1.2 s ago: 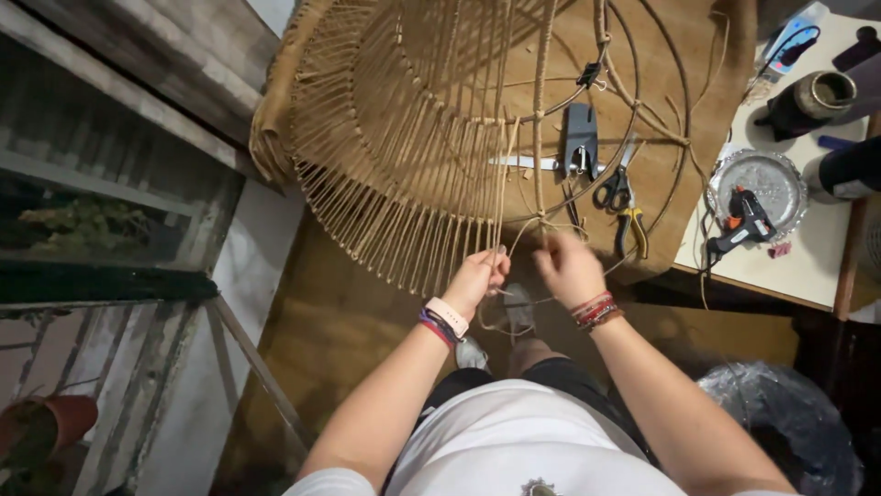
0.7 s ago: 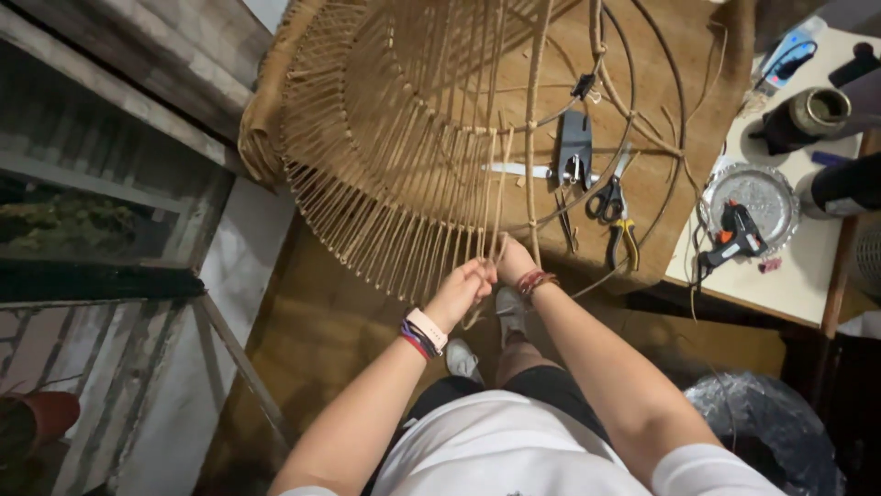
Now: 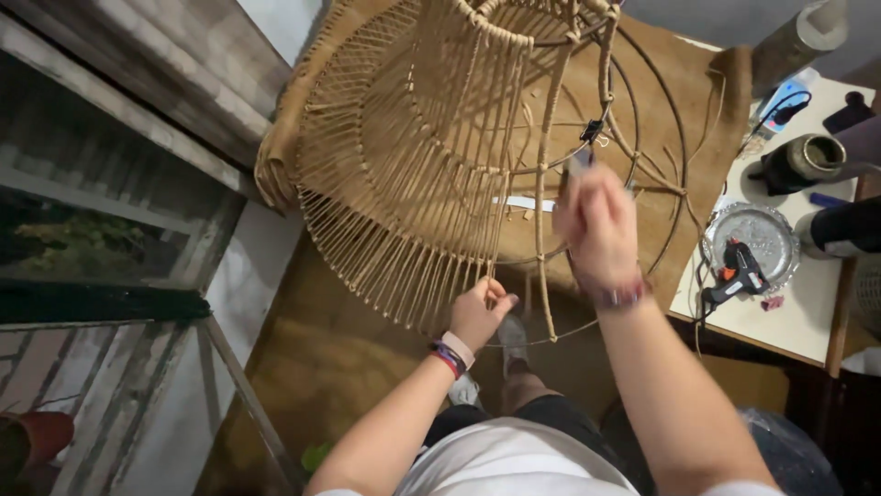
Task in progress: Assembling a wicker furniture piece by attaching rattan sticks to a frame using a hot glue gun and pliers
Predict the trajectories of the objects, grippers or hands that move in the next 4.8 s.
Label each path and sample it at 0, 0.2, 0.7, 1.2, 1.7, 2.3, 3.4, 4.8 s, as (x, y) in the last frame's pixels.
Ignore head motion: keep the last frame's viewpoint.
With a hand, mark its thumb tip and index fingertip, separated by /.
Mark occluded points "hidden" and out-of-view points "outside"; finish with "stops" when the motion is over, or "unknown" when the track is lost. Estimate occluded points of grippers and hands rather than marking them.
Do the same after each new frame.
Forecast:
tan weaving cord: (530, 273) (514, 325) (542, 320) (510, 356) (511, 363) (554, 340) (517, 334) (516, 338)
left hand: (514, 302)/(503, 294) (511, 295)/(527, 300) (523, 323)/(508, 313) (512, 310)/(520, 317) (507, 307)/(521, 316) (514, 315)/(506, 313) (503, 310)/(517, 308) (508, 316)/(527, 314)
right hand: (578, 187)/(563, 214) (531, 364)/(538, 368) (509, 243)/(518, 227) (549, 381)/(549, 384) (549, 383)/(548, 379) (549, 293)/(521, 288) (536, 345)/(538, 351) (535, 359)/(540, 362)

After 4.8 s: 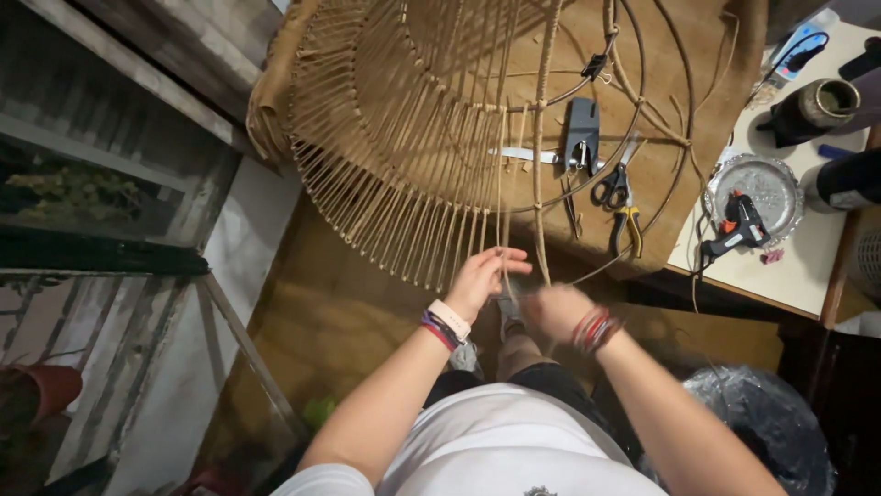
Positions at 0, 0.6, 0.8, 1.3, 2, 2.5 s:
tan weaving cord: (509, 287) (526, 308) (523, 280) (511, 214) (506, 212) (539, 264)
left hand: (501, 264)/(520, 261) (492, 240)/(502, 254) (499, 229)/(510, 243) (492, 228)/(507, 240) (522, 236)/(523, 227) (493, 260)/(499, 257)
right hand: (528, 307)/(533, 311) (544, 342)/(552, 345) (543, 296)/(536, 277) (535, 218)/(522, 208) (502, 172)/(502, 176) (582, 200)/(569, 214)

